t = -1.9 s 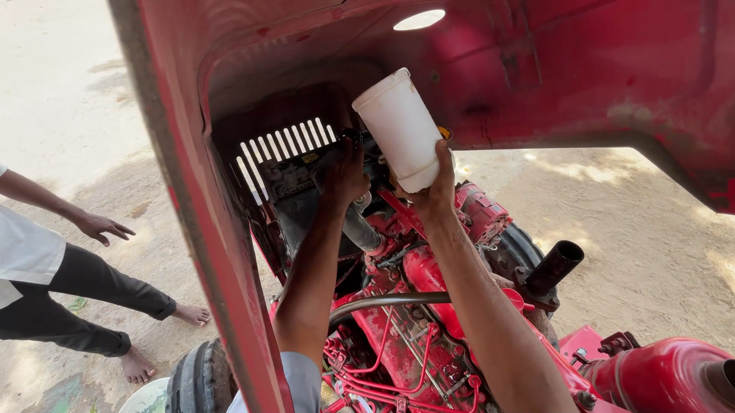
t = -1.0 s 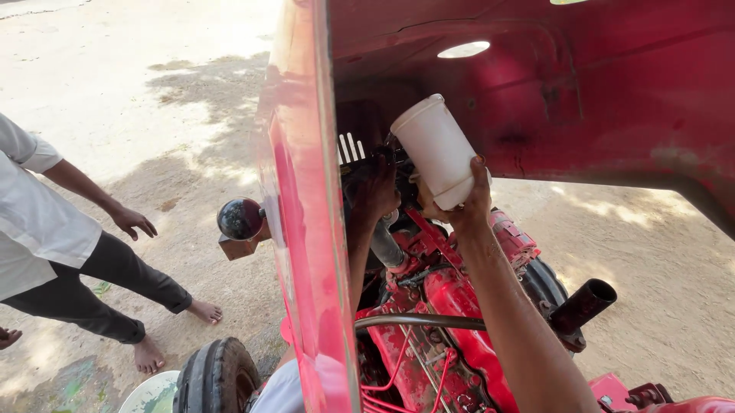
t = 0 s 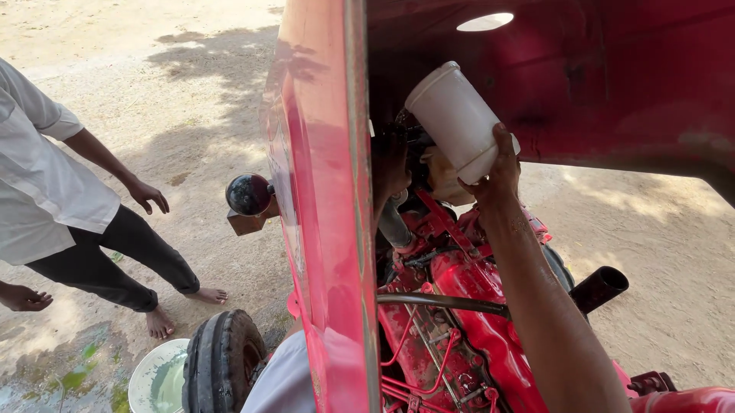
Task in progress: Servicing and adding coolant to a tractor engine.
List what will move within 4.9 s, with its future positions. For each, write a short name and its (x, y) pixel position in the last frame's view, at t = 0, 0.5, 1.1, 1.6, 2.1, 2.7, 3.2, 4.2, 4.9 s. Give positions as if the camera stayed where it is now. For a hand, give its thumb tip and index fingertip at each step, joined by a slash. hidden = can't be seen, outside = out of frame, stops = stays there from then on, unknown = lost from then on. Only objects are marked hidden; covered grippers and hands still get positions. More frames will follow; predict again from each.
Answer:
white plastic mug: (458, 122) (455, 117) (456, 114) (458, 108) (457, 104) (457, 100) (458, 101) (455, 98) (454, 93)
left hand: (399, 180)/(394, 136) (400, 173)/(396, 134) (398, 174)/(393, 138) (395, 179)/(391, 142) (394, 178)/(392, 145) stops
right hand: (501, 128)/(496, 139) (498, 120)/(494, 132) (495, 115)/(505, 131) (497, 107)/(514, 127) (493, 100)/(519, 117) (493, 95)/(514, 107) (489, 95)/(524, 106) (483, 90)/(530, 96) (468, 85)/(536, 80)

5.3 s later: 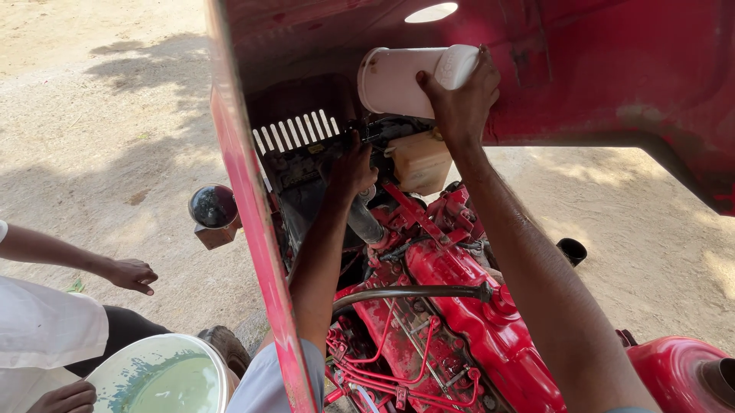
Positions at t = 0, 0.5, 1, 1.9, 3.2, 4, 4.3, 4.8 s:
white plastic mug: (413, 81) (404, 98) (303, 203) (174, 336) hidden hidden hidden hidden
left hand: (373, 173)/(367, 142) (372, 174)/(365, 148) (330, 196)/(333, 183) (162, 332)/(150, 320) outside outside outside unknown
right hand: (419, 76)/(489, 48) (402, 118)/(466, 71) (405, 191)/(460, 184) outside/(323, 395) outside outside unknown

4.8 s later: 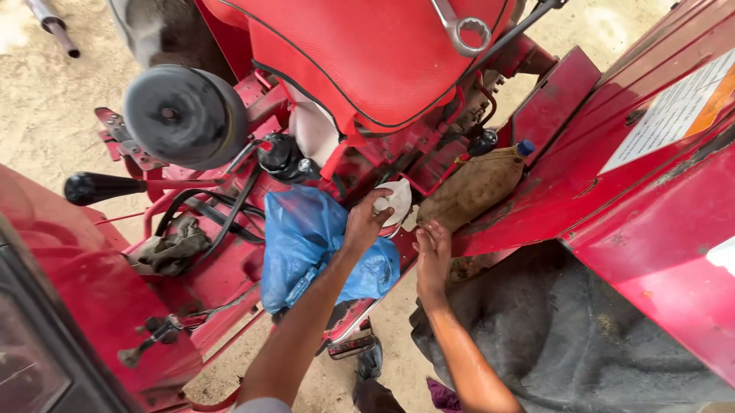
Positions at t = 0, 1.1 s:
white coolant jug with red label: (390, 205) outside
left hand: (396, 214)/(393, 192) outside
right hand: (425, 231)/(430, 219) outside

